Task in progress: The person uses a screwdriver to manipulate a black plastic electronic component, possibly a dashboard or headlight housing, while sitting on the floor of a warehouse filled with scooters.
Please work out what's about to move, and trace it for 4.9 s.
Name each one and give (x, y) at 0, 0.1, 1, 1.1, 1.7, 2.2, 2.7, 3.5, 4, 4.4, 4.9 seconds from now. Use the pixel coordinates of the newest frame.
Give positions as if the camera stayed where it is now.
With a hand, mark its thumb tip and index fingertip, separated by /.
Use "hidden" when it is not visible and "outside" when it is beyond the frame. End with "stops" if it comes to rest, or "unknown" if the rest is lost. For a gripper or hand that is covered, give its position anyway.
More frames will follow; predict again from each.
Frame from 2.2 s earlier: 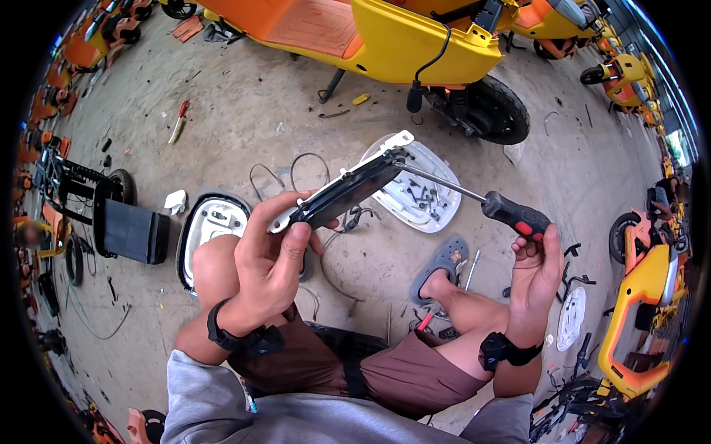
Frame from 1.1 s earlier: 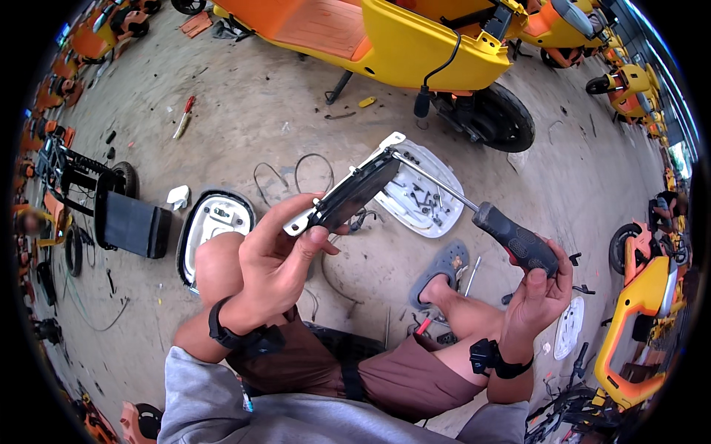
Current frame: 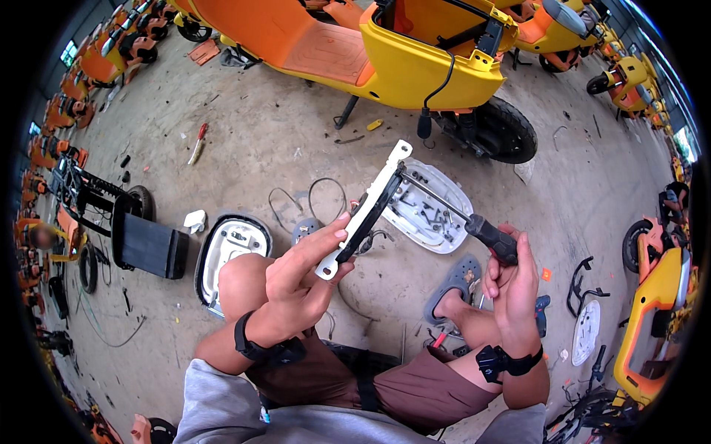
right hand: (527, 240)/(499, 231) (525, 236)/(496, 228) (514, 247)/(489, 233) (513, 243)/(487, 228) (519, 238)/(490, 227) (515, 242)/(487, 228) (516, 240)/(487, 236) (514, 240)/(486, 235) (509, 241)/(486, 230) (515, 243)/(492, 235) (498, 260)/(496, 241)

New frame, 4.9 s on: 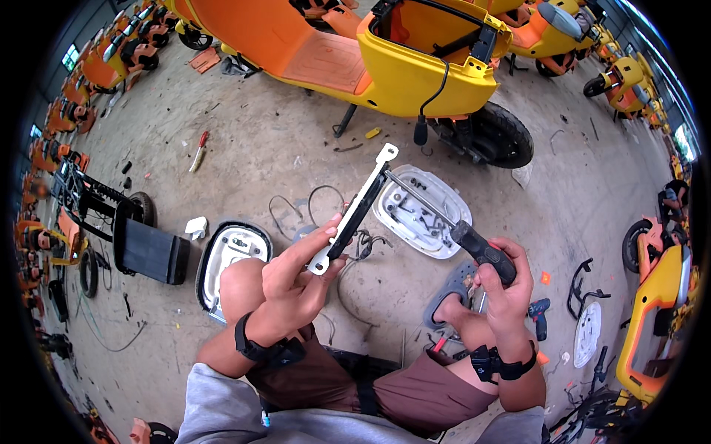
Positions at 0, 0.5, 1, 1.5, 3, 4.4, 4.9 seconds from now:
black oval display with white bracket: (357, 210) (356, 211) (358, 210) (346, 196) (374, 211) (360, 215) (359, 213)
black and red screwdriver: (463, 234) (461, 235) (456, 234) (499, 220) (486, 228) (445, 272) (432, 273)
left hand: (340, 265)/(334, 231) (335, 263)/(331, 231) (335, 254)/(334, 223) (290, 208)/(304, 211) (338, 221)/(345, 200) (352, 228)/(347, 208) (348, 227)/(342, 208)
right hand: (492, 261)/(491, 243) (486, 259)/(481, 245) (489, 252)/(475, 252) (531, 243)/(495, 255) (522, 262)/(505, 233) (489, 289)/(498, 249) (470, 297)/(488, 247)

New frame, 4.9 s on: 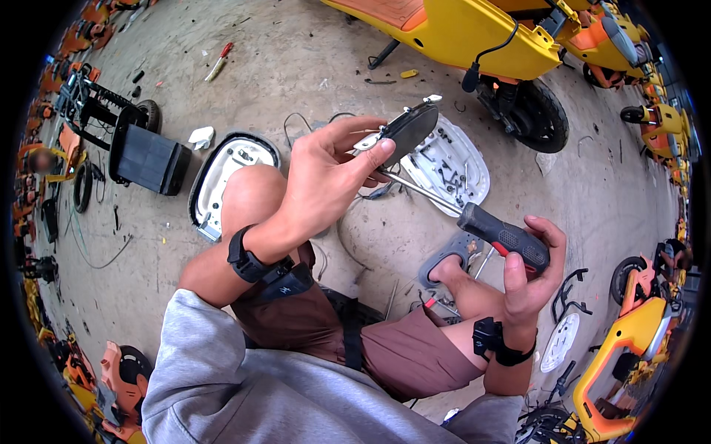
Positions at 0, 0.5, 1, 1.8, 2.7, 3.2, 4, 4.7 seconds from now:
right hand: (511, 257)/(536, 209) (526, 250)/(540, 201) (506, 257)/(546, 207) (516, 274)/(559, 217) (505, 256)/(547, 216) (502, 263)/(555, 227) (505, 263)/(572, 214) (509, 260)/(571, 208)

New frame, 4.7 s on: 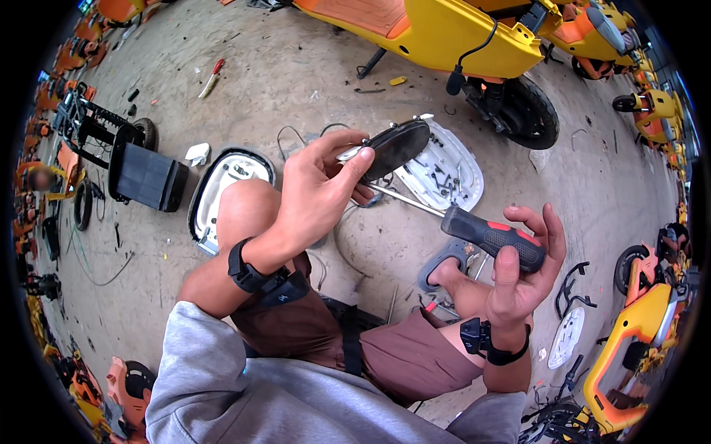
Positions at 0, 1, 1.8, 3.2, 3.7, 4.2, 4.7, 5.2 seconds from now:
black oval display with white bracket: (393, 150) (393, 150) (396, 151) (408, 182) (401, 179) stops
black and red screwdriver: (458, 223) (463, 222) (466, 224) (409, 228) stops
left hand: (369, 151)/(366, 141) (371, 151)/(368, 142) (374, 153)/(370, 143) (408, 172)/(398, 169) (407, 176)/(393, 168) stops
right hand: (496, 257)/(557, 201) (503, 258)/(548, 210) (509, 257)/(537, 228) (402, 211)/(406, 207) (399, 212)/(406, 207) (398, 214)/(400, 207) (399, 213)/(403, 210) (397, 213)/(400, 204)

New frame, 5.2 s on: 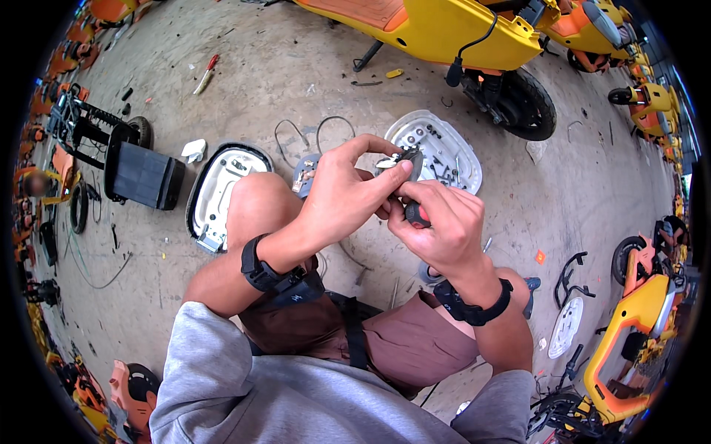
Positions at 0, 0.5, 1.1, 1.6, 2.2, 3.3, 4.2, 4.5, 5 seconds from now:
black and red screwdriver: (414, 213) (413, 213) (412, 214) (413, 213) (410, 212) (413, 211) (465, 211) (471, 206) (468, 213)
right hand: (403, 203)/(407, 193) (401, 201)/(408, 196) (399, 201)/(407, 197) (403, 201)/(410, 199) (399, 201)/(405, 197) (402, 201)/(408, 199) (458, 195)/(465, 197) (465, 191)/(472, 193) (458, 200)/(464, 198)

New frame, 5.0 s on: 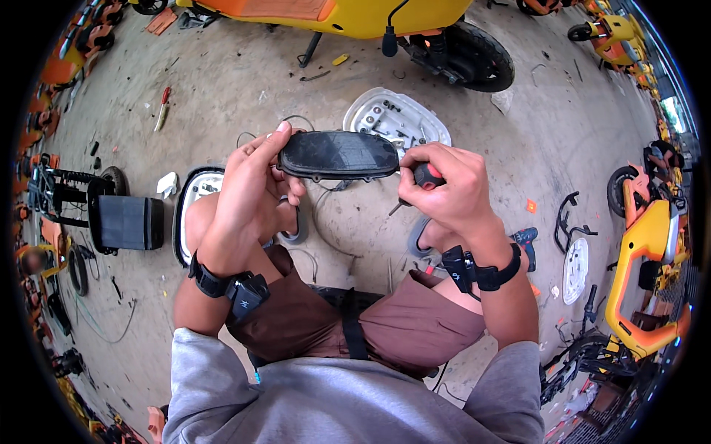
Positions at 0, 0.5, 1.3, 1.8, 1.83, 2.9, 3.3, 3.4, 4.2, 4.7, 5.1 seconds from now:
black oval display with white bracket: (339, 155) (338, 153) (346, 153) (357, 149) (358, 149) (375, 170) (370, 170) (370, 169) (369, 166) (366, 164) (365, 160)
black and red screwdriver: (422, 180) (419, 183) (413, 188) (411, 190) (409, 191) (424, 184) (418, 194) (411, 193) (400, 198) stops
left hand: (284, 125)/(305, 140) (282, 126)/(305, 141) (288, 131)/(310, 134) (297, 136)/(318, 135) (299, 137)/(320, 136) (370, 183)/(366, 160) (366, 166)/(360, 158) (366, 170)/(360, 158) (363, 175)/(363, 155) (358, 170)/(357, 150) (356, 176)/(358, 148)
right hand: (410, 168)/(413, 165) (407, 171)/(411, 160) (415, 166)/(423, 159) (425, 155)/(430, 147) (425, 153)/(430, 146) (445, 150)/(450, 146) (427, 160)/(430, 152) (423, 165)/(425, 156) (408, 164)/(410, 158) (408, 171)/(408, 164) (408, 173)/(408, 165)

